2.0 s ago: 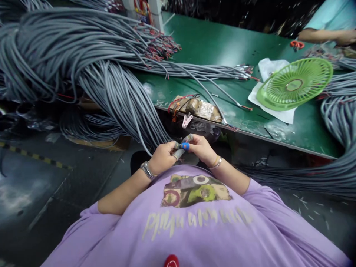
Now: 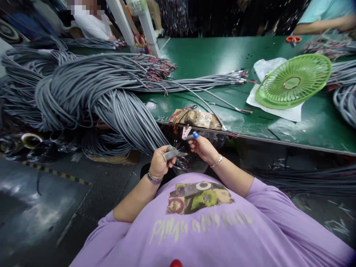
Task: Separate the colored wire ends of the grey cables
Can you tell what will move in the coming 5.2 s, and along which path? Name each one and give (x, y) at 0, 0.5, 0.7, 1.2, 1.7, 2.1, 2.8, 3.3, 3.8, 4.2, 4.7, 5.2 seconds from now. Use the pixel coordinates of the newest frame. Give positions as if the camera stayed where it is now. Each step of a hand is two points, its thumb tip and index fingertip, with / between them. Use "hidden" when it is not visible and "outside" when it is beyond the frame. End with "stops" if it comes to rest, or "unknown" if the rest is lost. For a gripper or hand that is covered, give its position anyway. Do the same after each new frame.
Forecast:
left hand: (178, 151)/(174, 157) (185, 146)/(182, 151) (186, 146)/(183, 151) (186, 151)/(182, 157) (187, 154)/(183, 159) (187, 155)/(183, 160) (188, 157)/(183, 162) (184, 151)/(181, 158) (184, 145)/(181, 151) (183, 146)/(181, 151) (182, 146)/(181, 152) (184, 144)/(183, 149)
right hand: (192, 132)/(190, 139) (189, 124)/(181, 132) (189, 123)/(183, 131) (192, 123)/(182, 133) (182, 152)/(186, 148) (184, 153)/(185, 151) (184, 154)/(187, 152) (192, 133)/(191, 139) (188, 123)/(182, 131) (192, 122)/(183, 133) (188, 124)/(183, 133) (188, 122)/(184, 132)

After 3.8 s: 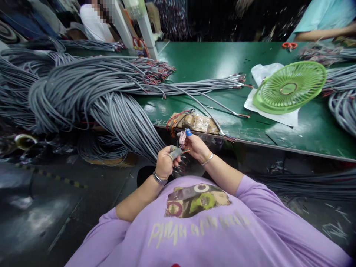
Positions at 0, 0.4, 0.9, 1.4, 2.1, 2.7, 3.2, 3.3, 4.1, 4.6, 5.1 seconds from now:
right hand: (185, 127)/(180, 136) (189, 126)/(181, 137) (186, 129)/(180, 138) (186, 126)/(181, 137) (187, 128)/(179, 136) (186, 128)/(180, 137) (186, 127)/(180, 136) (186, 127)/(180, 135) (187, 128)/(180, 137) (186, 126)/(181, 134) (185, 134)/(179, 145)

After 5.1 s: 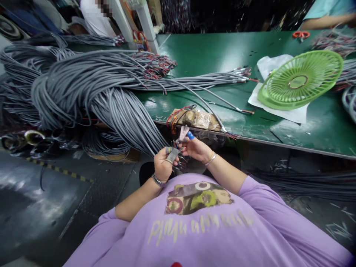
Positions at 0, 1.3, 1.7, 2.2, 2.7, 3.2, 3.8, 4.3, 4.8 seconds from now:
left hand: (177, 150)/(176, 154) (183, 159)/(184, 165) (178, 153)/(180, 158) (177, 150)/(179, 155) (177, 152)/(179, 157) (173, 150)/(174, 154) (181, 146)/(181, 153) (183, 147)/(183, 153) (181, 149)/(182, 154)
right hand: (186, 131)/(180, 142) (178, 155)/(181, 154) (178, 151)/(183, 152) (179, 148)/(184, 150) (179, 151)/(181, 151) (185, 145)/(186, 149) (188, 129)/(188, 136) (186, 123)/(179, 132) (185, 127)/(181, 134)

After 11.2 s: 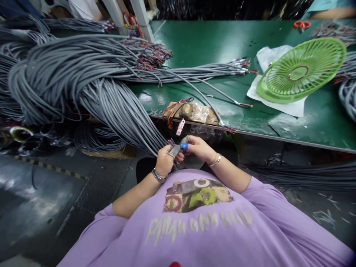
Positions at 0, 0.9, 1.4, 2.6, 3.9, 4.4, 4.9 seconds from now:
left hand: (179, 146)/(180, 152) (179, 148)/(180, 156) (174, 147)/(175, 152) (169, 143)/(172, 146) (173, 144)/(175, 146) (176, 143)/(177, 145) (174, 144)/(175, 148)
right hand: (182, 146)/(184, 145) (175, 145)/(178, 146) (178, 139)/(180, 143) (182, 136)/(185, 138) (180, 122)/(177, 129) (185, 116)/(176, 127) (188, 116)/(176, 127)

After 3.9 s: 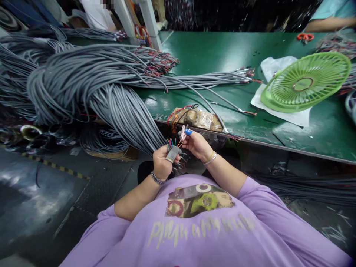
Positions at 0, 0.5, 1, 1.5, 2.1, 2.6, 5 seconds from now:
bundle of grey cables: (128, 114) (127, 115) (126, 115) (125, 114) (127, 114) (125, 114) (126, 123)
left hand: (177, 149)/(178, 152) (180, 148)/(181, 151) (177, 149)/(179, 153) (176, 147)/(174, 153) (178, 153)/(176, 159) (173, 149)/(175, 152) (166, 164)/(166, 161)
right hand: (184, 128)/(181, 135) (189, 122)/(180, 133) (192, 122)/(180, 132) (186, 130)/(181, 138) (177, 147)/(179, 146) (185, 132)/(181, 139) unknown

